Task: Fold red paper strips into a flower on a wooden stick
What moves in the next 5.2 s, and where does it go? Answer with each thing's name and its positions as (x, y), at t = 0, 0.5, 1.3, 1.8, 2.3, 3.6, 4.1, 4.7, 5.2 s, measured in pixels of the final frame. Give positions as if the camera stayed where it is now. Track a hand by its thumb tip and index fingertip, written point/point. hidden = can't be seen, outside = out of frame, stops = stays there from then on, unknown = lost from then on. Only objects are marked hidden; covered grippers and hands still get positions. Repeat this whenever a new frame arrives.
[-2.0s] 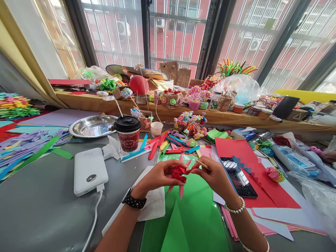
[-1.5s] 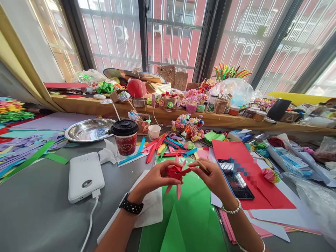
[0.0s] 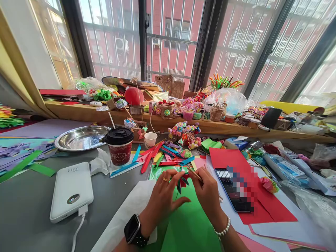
red and pink paper flower: (182, 179) (178, 182) (180, 189) (177, 189) (179, 191) (182, 201) stops
wooden stick: (197, 176) (193, 181) (193, 180) (191, 182) (193, 184) (200, 189) (200, 189) (203, 193) (204, 193)
left hand: (186, 196)/(184, 173) (177, 185)/(181, 179) (181, 184)/(182, 181) (182, 184)/(180, 182) (183, 186)/(180, 184) (182, 192)/(181, 189) (182, 191)/(181, 188) (181, 196)/(180, 191) (181, 196)/(181, 192)
right hand: (192, 174)/(195, 183) (187, 177)/(190, 186) (187, 177)/(190, 187) (183, 180)/(190, 189) (184, 181)/(188, 187) (184, 189)/(188, 188) (183, 189)/(188, 188) (184, 193)/(188, 190) (184, 194)/(188, 192)

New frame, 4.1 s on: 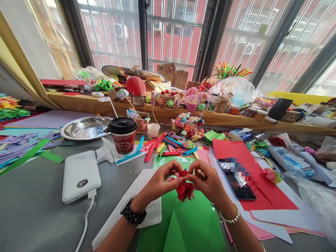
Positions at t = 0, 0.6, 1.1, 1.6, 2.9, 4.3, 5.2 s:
wooden stick: (203, 176) (206, 180) (207, 180) (205, 180) (194, 176) (187, 172) (187, 171)
right hand: (186, 176)/(191, 176) (187, 180)/(191, 177) (187, 181)/(191, 179) (186, 182)/(190, 180) (187, 179)/(189, 176) (182, 173)/(185, 173) (185, 174)/(185, 173)

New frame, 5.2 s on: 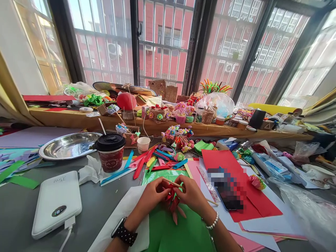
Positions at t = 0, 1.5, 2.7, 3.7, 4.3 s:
right hand: (176, 189)/(175, 188) (174, 189)/(177, 191) (175, 191)/(178, 195) (175, 187)/(174, 185) (173, 187)/(174, 188)

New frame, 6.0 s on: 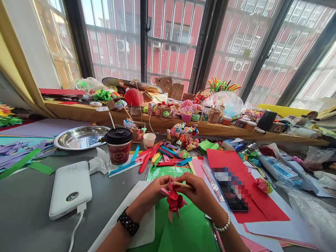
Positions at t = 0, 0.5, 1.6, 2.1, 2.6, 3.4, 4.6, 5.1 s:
red and pink paper flower: (174, 198) (174, 198) (174, 195) (174, 192) (174, 189) (176, 186) (178, 174) (180, 168)
wooden stick: (186, 186) (183, 191) (184, 195) (189, 198) (189, 198) (192, 193) (196, 175) (193, 180)
left hand: (180, 188)/(175, 187) (178, 191)/(174, 186) (176, 184)/(173, 185) (176, 179)/(173, 182) (173, 175)/(172, 179) (175, 177)/(174, 177) (172, 184)/(177, 184) (177, 177)/(177, 177)
right hand: (177, 189)/(175, 187) (180, 188)/(173, 188) (178, 188)/(174, 190) (180, 187)/(174, 187) (181, 187)/(175, 187) (183, 185)/(177, 184) (184, 177)/(184, 178) (187, 178)/(184, 178)

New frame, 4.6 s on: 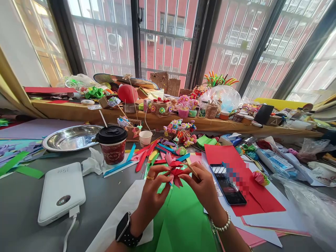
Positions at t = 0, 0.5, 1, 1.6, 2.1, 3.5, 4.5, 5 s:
red and pink paper flower: (175, 172) (176, 166) (176, 168) (176, 165) (174, 164) (174, 171) stops
wooden stick: (193, 172) (190, 177) (189, 172) (189, 170) (184, 175) (188, 172) (191, 171) (189, 173)
left hand: (168, 182)/(174, 183) (174, 175)/(174, 175) (177, 180)/(174, 184) (178, 179)/(175, 176) (174, 176)/(171, 172) (171, 178)/(171, 174) (173, 181)/(171, 180) (174, 181)/(173, 180)

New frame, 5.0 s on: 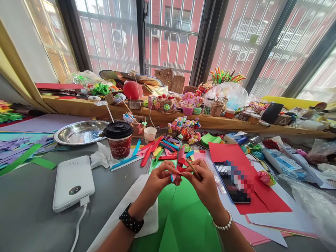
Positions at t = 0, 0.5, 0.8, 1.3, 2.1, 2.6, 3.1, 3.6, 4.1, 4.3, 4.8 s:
red and pink paper flower: (180, 167) (181, 167) (181, 168) (182, 168) (183, 170) (180, 173) (179, 177) stops
wooden stick: (194, 169) (196, 168) (196, 168) (197, 168) (206, 166) (193, 169) (189, 173) (188, 172) (188, 173) (188, 174) (192, 169)
left hand: (179, 176)/(178, 176) (181, 178)/(178, 178) (180, 177)/(178, 178) (180, 177)/(178, 178) (174, 172)/(174, 171) (177, 174)/(176, 166) (176, 184)/(180, 163) (177, 188)/(177, 172) (175, 187)/(177, 173) (173, 187)/(177, 170) (175, 189)/(179, 170)
right hand: (184, 172)/(183, 173) (185, 170)/(184, 173) (185, 170)/(184, 172) (185, 169)/(185, 172) (194, 169)/(190, 159) (182, 181)/(182, 162) (181, 186)/(181, 166) (181, 188)/(179, 171) (180, 185)/(179, 173) (180, 185)/(178, 172) (181, 186)/(183, 172)

